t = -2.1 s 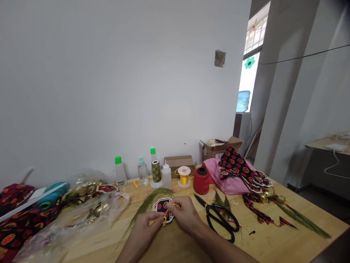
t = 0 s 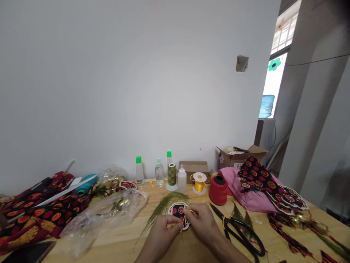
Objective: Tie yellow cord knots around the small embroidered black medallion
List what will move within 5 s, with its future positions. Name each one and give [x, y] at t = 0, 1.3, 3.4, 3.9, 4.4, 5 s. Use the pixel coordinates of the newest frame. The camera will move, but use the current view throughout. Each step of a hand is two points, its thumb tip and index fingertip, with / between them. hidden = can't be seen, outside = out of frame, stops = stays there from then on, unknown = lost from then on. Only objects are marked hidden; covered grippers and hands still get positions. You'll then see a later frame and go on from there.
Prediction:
white-edged red medallion ornament: [290, 197] [291, 193] [92, 201] [100, 194] stops
right hand: [186, 209]/[190, 222] [281, 186]/[282, 177] [87, 193]/[110, 174] [174, 226]/[171, 217] [188, 218]/[186, 225] [190, 218]/[182, 216]

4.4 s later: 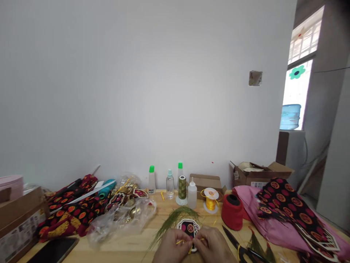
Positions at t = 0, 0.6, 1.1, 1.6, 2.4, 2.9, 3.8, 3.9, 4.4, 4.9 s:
left hand: [191, 240]/[191, 243] [195, 237]/[195, 238] [194, 237]/[192, 240] [195, 240]/[195, 248] [192, 237]/[189, 247] [191, 235]/[189, 240] [189, 235]/[189, 226] [190, 236]/[190, 227] [192, 241]/[190, 233] [191, 236]/[189, 232]
right hand: [197, 238]/[195, 245] [200, 237]/[192, 234] [190, 240]/[185, 238] [195, 243]/[190, 242] [194, 243]/[192, 242] [194, 244]/[191, 244] [196, 238]/[191, 242] [196, 236]/[192, 244] [195, 241]/[191, 241] [293, 221]/[278, 243]

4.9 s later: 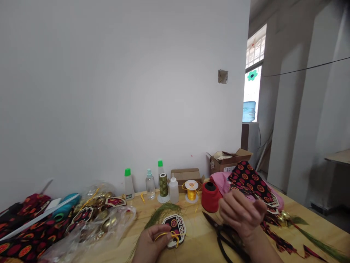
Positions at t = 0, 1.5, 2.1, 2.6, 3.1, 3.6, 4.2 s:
left hand: [173, 233]/[172, 229] [174, 234]/[175, 241] [178, 235]/[178, 247] [176, 233]/[179, 235] [179, 235]/[181, 238] [177, 235]/[180, 234] [176, 233]/[179, 234]
right hand: [253, 194]/[244, 215] [187, 226]/[183, 230] [181, 231]/[178, 235] [177, 226]/[180, 231] [177, 227]/[180, 231] [179, 223]/[182, 228] [178, 227]/[177, 232]

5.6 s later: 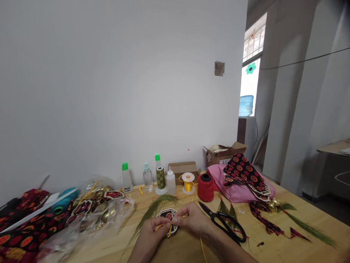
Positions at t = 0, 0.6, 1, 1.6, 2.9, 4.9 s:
left hand: [172, 223]/[174, 226] [173, 225]/[174, 228] [173, 224]/[175, 224] [173, 223]/[174, 226] [171, 220]/[172, 225] [163, 215]/[162, 227]
right hand: [173, 220]/[173, 222] [173, 217]/[174, 221] [175, 212]/[176, 219] [175, 213]/[177, 219] [179, 214]/[179, 218] [167, 226]/[167, 229]

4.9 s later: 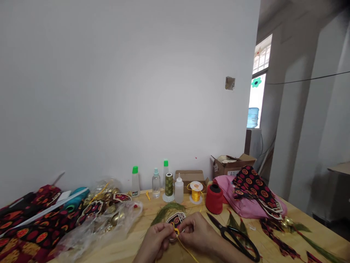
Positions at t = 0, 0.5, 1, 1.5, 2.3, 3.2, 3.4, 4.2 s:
small embroidered black medallion: [177, 221] [177, 223] [177, 222] [176, 224] [178, 225] [177, 226] [182, 242] [182, 242]
length of yellow cord: [177, 232] [178, 228] [177, 228] [177, 230] [181, 236] [181, 240] [189, 242] [189, 243]
left hand: [176, 222]/[174, 235] [176, 225]/[174, 223] [178, 227]/[176, 218] [178, 231]/[176, 217] [181, 233]/[179, 216] [182, 233]/[180, 219] [185, 235]/[183, 224] [186, 241]/[184, 234]
right hand: [179, 234]/[177, 237] [180, 232]/[178, 228] [181, 232]/[178, 237] [181, 234]/[177, 236] [185, 231]/[182, 232] [184, 237]/[185, 239] [196, 239]/[192, 241] [234, 210]/[232, 214]

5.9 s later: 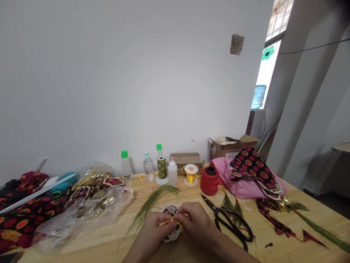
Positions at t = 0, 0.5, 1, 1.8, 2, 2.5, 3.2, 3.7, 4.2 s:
small embroidered black medallion: [171, 222] [170, 224] [169, 220] [165, 213] [166, 213] [174, 219] stops
left hand: [180, 221]/[180, 230] [177, 220]/[178, 233] [174, 218]/[180, 222] [172, 214]/[172, 230] [171, 214]/[174, 222] [179, 221]/[181, 228] [176, 218]/[181, 219] [177, 219]/[181, 223] [176, 218]/[179, 221]
right hand: [178, 215]/[175, 221] [178, 214]/[174, 220] [183, 201]/[183, 208] [177, 215]/[174, 222] [177, 210]/[176, 217] [178, 208]/[178, 214] [185, 204]/[187, 215] [179, 203]/[182, 213] [177, 210]/[178, 214]

